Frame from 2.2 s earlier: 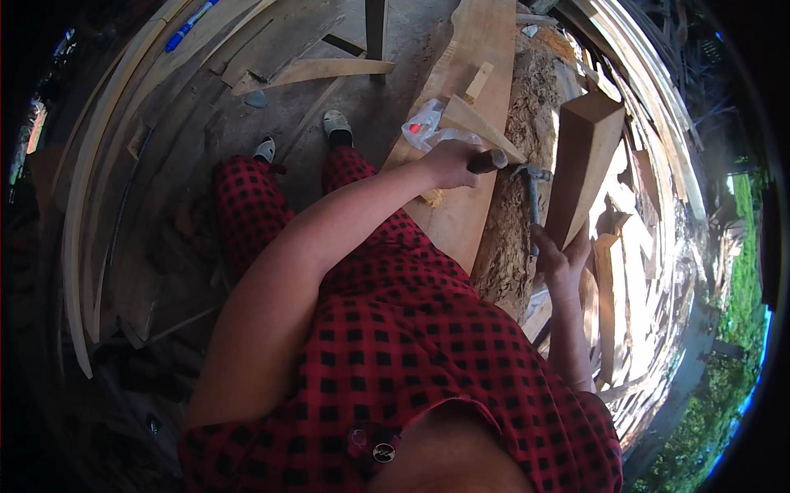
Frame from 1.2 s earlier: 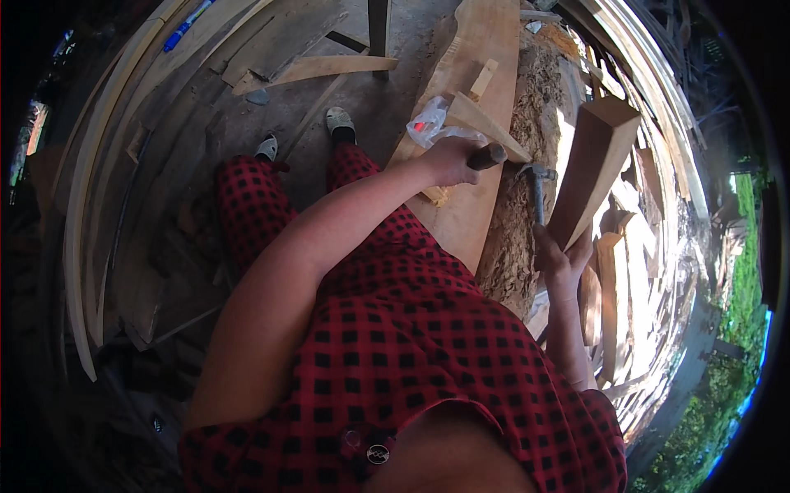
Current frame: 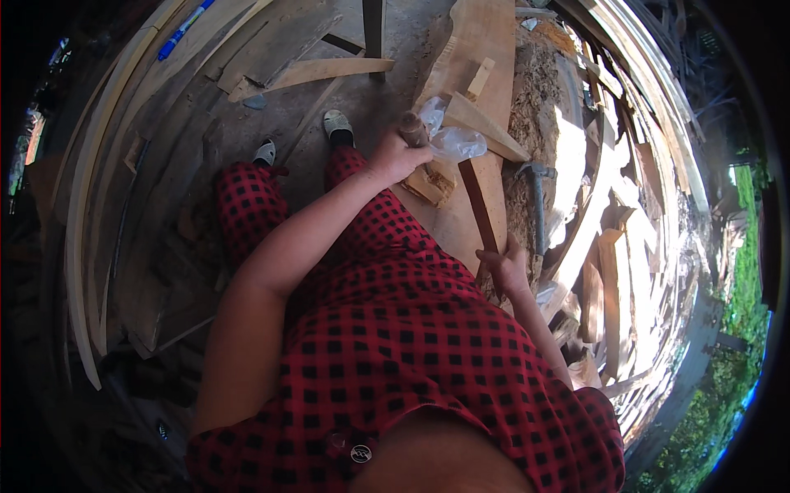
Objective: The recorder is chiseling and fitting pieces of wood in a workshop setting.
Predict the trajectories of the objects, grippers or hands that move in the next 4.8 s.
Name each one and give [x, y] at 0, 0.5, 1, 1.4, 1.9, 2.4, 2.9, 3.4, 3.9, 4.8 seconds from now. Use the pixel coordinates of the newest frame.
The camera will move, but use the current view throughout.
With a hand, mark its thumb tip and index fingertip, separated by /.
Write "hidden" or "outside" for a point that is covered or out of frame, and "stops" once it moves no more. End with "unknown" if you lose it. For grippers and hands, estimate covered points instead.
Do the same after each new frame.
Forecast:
wooden-handled chisel: [413, 138] [453, 154] [477, 164] [476, 162] [470, 168] [399, 146] [420, 143] [437, 151] [451, 150] [481, 168]
thick tapered wooden block mallet: [486, 201] [535, 176] [559, 158] [584, 168] [509, 179] [496, 176] [512, 188] [518, 185] [532, 167] [523, 176]
left hand: [427, 152]/[424, 139] [456, 170]/[457, 157] [475, 184]/[482, 163] [476, 183]/[474, 163] [474, 189]/[474, 169] [424, 163]/[420, 155] [441, 153]/[431, 144] [449, 167]/[445, 155] [457, 168]/[455, 157] [481, 187]/[482, 167]
right hand: [481, 253]/[492, 240] [513, 237]/[530, 217] [523, 241]/[549, 207] [523, 235]/[545, 209] [507, 245]/[524, 216] [484, 233]/[496, 217] [496, 238]/[502, 233] [503, 238]/[510, 229] [512, 228]/[523, 211] [519, 243]/[532, 224]

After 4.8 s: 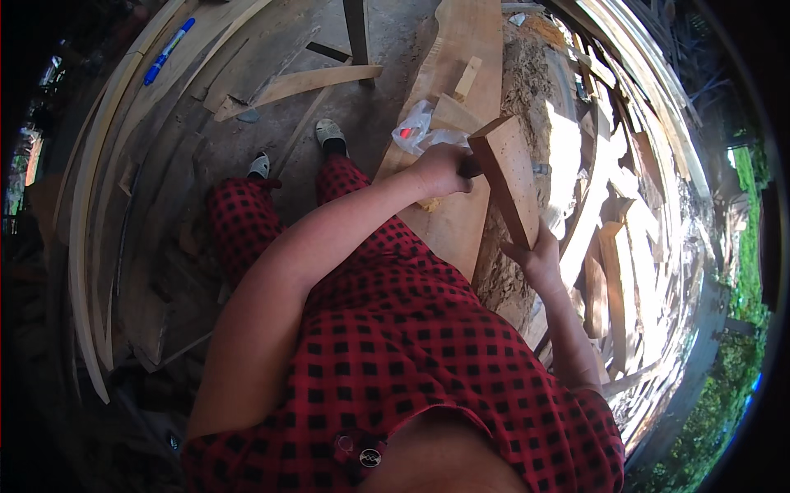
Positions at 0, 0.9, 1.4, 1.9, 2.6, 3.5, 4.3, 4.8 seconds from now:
wooden-handled chisel: [467, 169] [468, 172] [460, 173] [461, 171] [396, 149] [419, 150] [444, 154] [450, 155]
thick tapered wooden block mallet: [509, 175] [600, 193] [501, 191] [579, 169] [491, 175] [492, 182] [504, 119] [552, 121]
left hand: [468, 189]/[468, 169] [462, 191]/[462, 173] [462, 194]/[465, 175] [461, 192]/[462, 172] [413, 156]/[409, 152] [431, 166]/[427, 153] [449, 173]/[443, 157] [454, 173]/[451, 154]
right hand: [507, 244]/[521, 223] [527, 235]/[542, 219] [500, 254]/[514, 230] [523, 234]/[539, 217] [483, 238]/[494, 224] [486, 240]/[497, 232] [509, 198]/[525, 181] [506, 199]/[521, 180]

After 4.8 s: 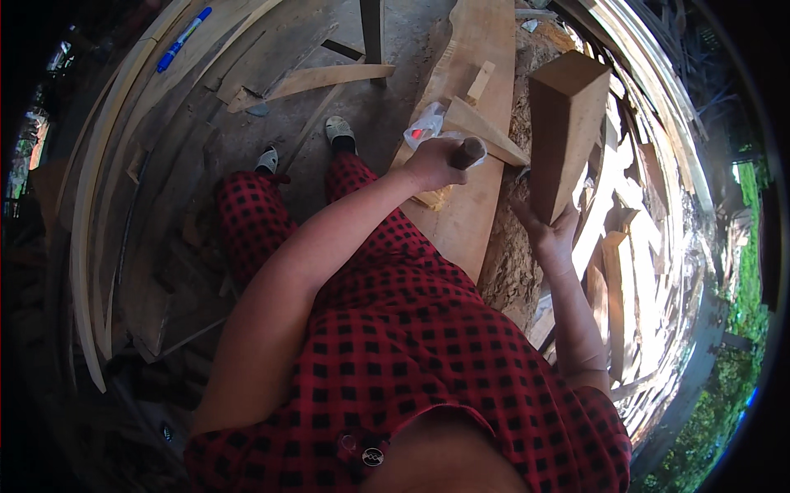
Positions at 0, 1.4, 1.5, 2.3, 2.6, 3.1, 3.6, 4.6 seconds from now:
wooden-handled chisel: [460, 158] [400, 178] [399, 176] [404, 177] [399, 181] [396, 181] stops
thick tapered wooden block mallet: [564, 129] [472, 203] stops
left hand: [464, 176]/[462, 157] [416, 189]/[413, 173] [417, 189]/[414, 173] [421, 190]/[417, 173] [419, 193]/[417, 176] [416, 193]/[414, 177] [410, 193]/[408, 179] [407, 189]/[405, 174]
right hand: [516, 203]/[531, 186] [487, 238]/[492, 232] [487, 237]/[491, 231] [516, 251]/[519, 243] [520, 278]/[522, 270] [532, 298]/[531, 290] [532, 383]/[527, 374] unknown

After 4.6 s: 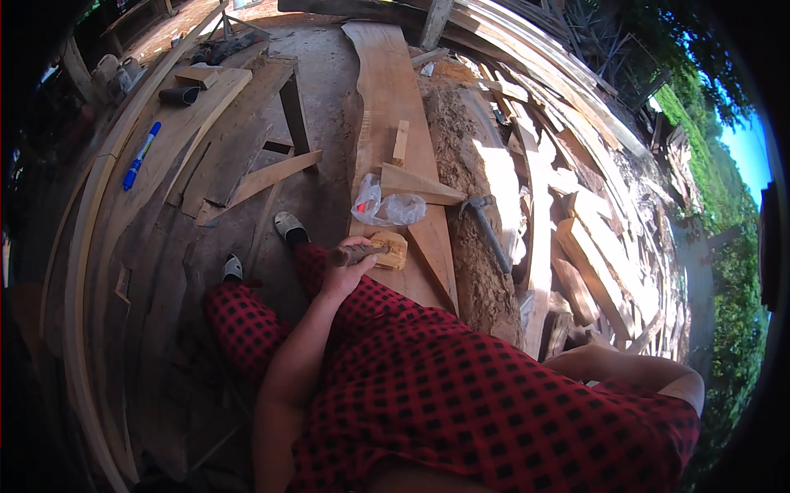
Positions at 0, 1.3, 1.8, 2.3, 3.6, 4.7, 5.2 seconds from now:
wooden-handled chisel: [357, 254] [358, 254] [357, 253] [358, 255] [348, 242] [355, 237] [368, 221]
left hand: [374, 257]/[368, 244] [376, 257]/[369, 243] [375, 257]/[369, 244] [376, 257]/[369, 244] [367, 242]/[359, 232] [374, 236]/[366, 231] [387, 229]/[381, 221]

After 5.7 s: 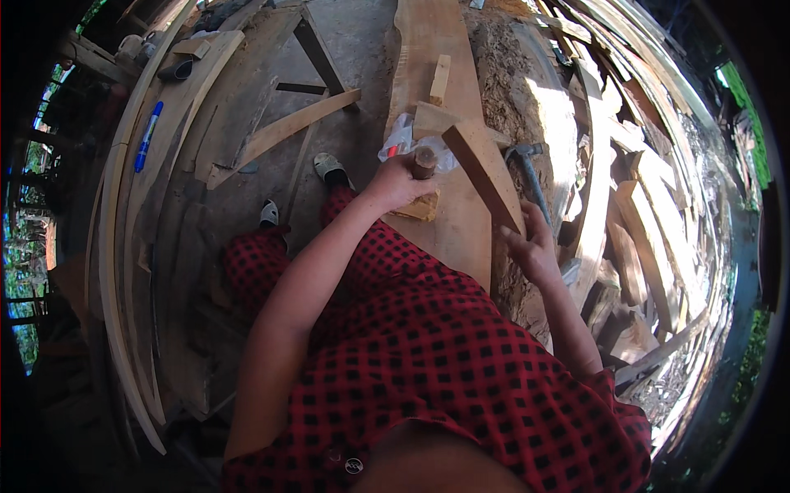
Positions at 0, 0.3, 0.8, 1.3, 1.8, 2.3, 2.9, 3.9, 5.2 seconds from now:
wooden-handled chisel: [421, 166] [424, 167] [428, 168] [436, 168] [354, 176] [394, 168] hidden [384, 183] [371, 196]
thick tapered wooden block mallet: [485, 175] [456, 175] [465, 166] [493, 165] [471, 198] [481, 198] [462, 178] [467, 180] [456, 200]
left hand: [431, 185]/[426, 174] [448, 184]/[442, 166] [439, 184]/[436, 166] [439, 191]/[435, 172] [366, 169]/[364, 165] [414, 177]/[411, 170] [448, 180]/[442, 163] [402, 186]/[396, 181] [365, 184]/[371, 188]
right hand: [498, 235]/[508, 211] [489, 238]/[505, 200] [492, 242]/[504, 203] [487, 240]/[501, 208] [471, 251]/[477, 248] [483, 251]/[489, 249] [495, 237]/[505, 207] [473, 236]/[483, 236] [380, 247]/[384, 240]

